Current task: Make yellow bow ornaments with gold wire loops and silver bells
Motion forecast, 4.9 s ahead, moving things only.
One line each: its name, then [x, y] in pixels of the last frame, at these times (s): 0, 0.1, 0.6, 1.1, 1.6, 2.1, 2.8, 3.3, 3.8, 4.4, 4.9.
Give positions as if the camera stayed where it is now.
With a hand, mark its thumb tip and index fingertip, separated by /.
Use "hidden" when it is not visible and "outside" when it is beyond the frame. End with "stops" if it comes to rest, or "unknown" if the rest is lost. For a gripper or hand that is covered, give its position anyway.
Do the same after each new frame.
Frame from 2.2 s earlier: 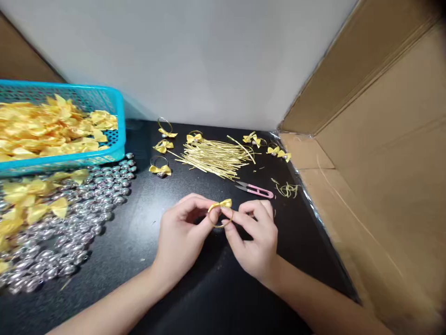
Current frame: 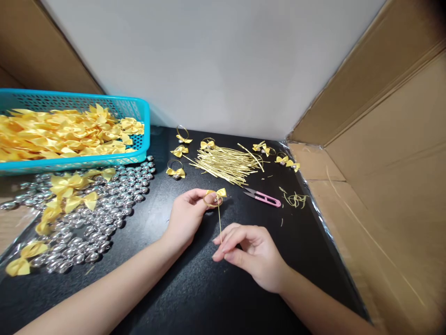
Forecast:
yellow bow ornament with gold wire loop and silver bell: [217, 195] [217, 195] [214, 191] [210, 184] [199, 176] [207, 180] [209, 184] [211, 188] [218, 194] [221, 198] [228, 206]
left hand: [220, 194]/[215, 197] [220, 194]/[214, 196] [217, 190]/[214, 193] [213, 183]/[208, 188] [203, 172]/[197, 174] [210, 177]/[206, 181] [207, 189]/[212, 187] [207, 188]/[207, 188] [215, 196]/[219, 198] [216, 202]/[220, 200] [227, 208]/[224, 209]
right hand: [220, 257]/[223, 257] [222, 253]/[225, 253] [232, 253]/[234, 254] [229, 239]/[232, 237] [242, 219]/[244, 220] [245, 219]/[248, 219] [264, 205]/[268, 205] [263, 204]/[266, 203] [267, 200]/[270, 199] [273, 202]/[277, 201] [268, 203]/[268, 204]

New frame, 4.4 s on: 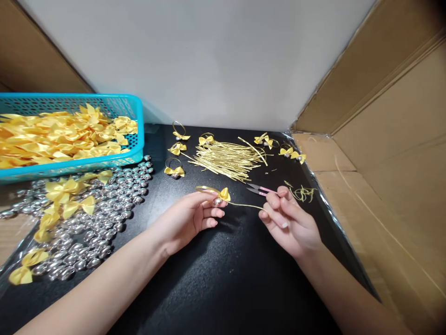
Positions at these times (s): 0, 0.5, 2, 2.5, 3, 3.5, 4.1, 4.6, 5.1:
yellow bow ornament with gold wire loop and silver bell: [222, 196] [229, 205] [231, 243] [237, 229] [243, 229] [238, 222] [234, 224] stops
left hand: [218, 200]/[221, 199] [229, 207]/[226, 208] [210, 245]/[230, 242] [236, 225]/[234, 224] [240, 225]/[238, 228] [237, 215]/[234, 214] [236, 215]/[235, 218] [233, 212]/[232, 217] [233, 214]/[233, 221]
right hand: [279, 200]/[283, 197] [273, 201]/[273, 201] [286, 188]/[291, 191] [297, 182]/[291, 179] [284, 176]/[283, 179] [245, 215]/[239, 222] [244, 217]/[239, 224] stops

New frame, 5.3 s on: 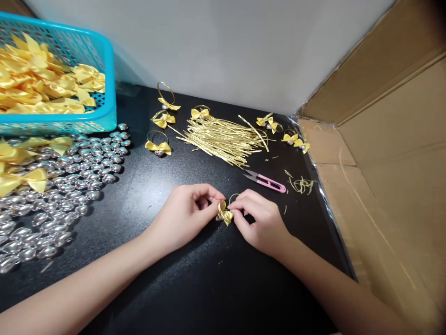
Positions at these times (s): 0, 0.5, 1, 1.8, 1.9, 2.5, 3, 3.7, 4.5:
yellow bow ornament with gold wire loop and silver bell: [224, 213] [225, 213] [226, 211] [225, 212] [226, 212] [228, 209] [227, 208] [226, 204] [229, 201]
left hand: [227, 204]/[225, 211] [225, 202]/[224, 208] [222, 203]/[220, 207] [226, 202]/[222, 208] [225, 201]/[221, 207] [221, 201]/[221, 206] [218, 205]/[217, 211] [219, 207]/[216, 213] [226, 211]/[229, 215]
right hand: [236, 208]/[227, 215] [236, 208]/[230, 215] [240, 206]/[233, 213] [237, 207]/[231, 215] [238, 206]/[232, 213] [238, 205]/[234, 211] [238, 203]/[233, 209] [239, 202]/[233, 209] [243, 202]/[238, 208]

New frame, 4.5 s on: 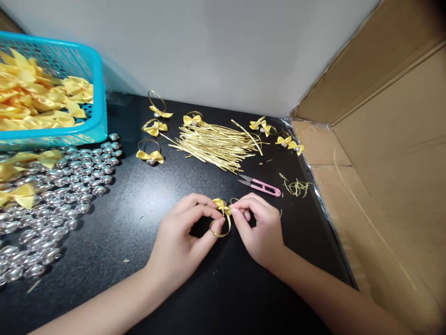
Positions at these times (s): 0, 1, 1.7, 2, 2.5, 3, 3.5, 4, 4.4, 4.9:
left hand: [219, 219]/[221, 223] [218, 221]/[223, 222] [216, 210]/[213, 217] [215, 210]/[211, 217] [216, 210]/[212, 217] [215, 211]/[210, 216] [215, 211]/[210, 216] [215, 211]/[210, 217] [216, 213]/[210, 218] [219, 219]/[215, 223]
right hand: [236, 209]/[231, 215] [233, 215]/[231, 223] [232, 213]/[229, 221] [232, 212]/[229, 221] [238, 209]/[233, 217] [233, 216]/[230, 225] [230, 215]/[227, 224] [229, 215]/[225, 223] [229, 213]/[224, 223] [227, 213]/[220, 222]

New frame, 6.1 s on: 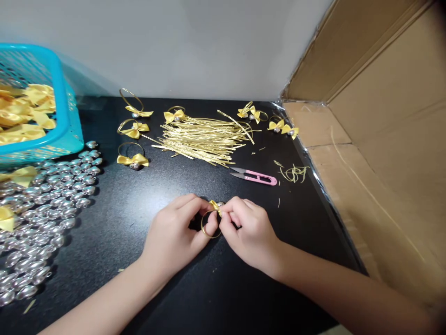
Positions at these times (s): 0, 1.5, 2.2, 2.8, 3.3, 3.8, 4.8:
yellow bow ornament with gold wire loop and silver bell: [215, 208] [214, 208] [213, 208] [213, 213] [210, 185] [210, 176] [213, 174]
left hand: [213, 213]/[210, 219] [214, 214]/[210, 222] [213, 212]/[209, 220] [214, 216]/[210, 225] [205, 184]/[180, 198] [203, 186]/[179, 197] [212, 189]/[204, 176]
right hand: [226, 211]/[224, 224] [224, 214]/[221, 225] [222, 211]/[218, 217] [216, 211]/[209, 216] [223, 208]/[222, 215] [221, 186]/[211, 194] [214, 184]/[219, 180]

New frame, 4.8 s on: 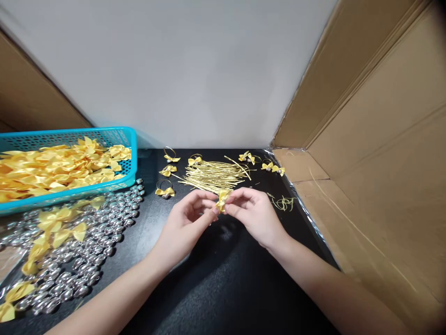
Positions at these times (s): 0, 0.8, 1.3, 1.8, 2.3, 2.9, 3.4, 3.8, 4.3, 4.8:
yellow bow ornament with gold wire loop and silver bell: [222, 200] [220, 201] [222, 198] [219, 201] [215, 199] [214, 200] [217, 204] [211, 202] [207, 196] [205, 195]
left hand: [222, 209]/[217, 202] [212, 213]/[217, 205] [217, 213]/[222, 196] [211, 213]/[218, 195] [213, 205]/[211, 192] [212, 205]/[211, 195] [217, 208]/[219, 196] [213, 206]/[218, 192] [207, 200]/[211, 181] [206, 199]/[210, 182]
right hand: [223, 207]/[226, 204] [222, 209]/[222, 213] [222, 208]/[223, 214] [222, 204]/[222, 212] [221, 211]/[225, 218] [219, 213]/[224, 217] [221, 215]/[221, 224] [225, 217]/[231, 227] [244, 225]/[251, 231] [248, 232]/[255, 233]

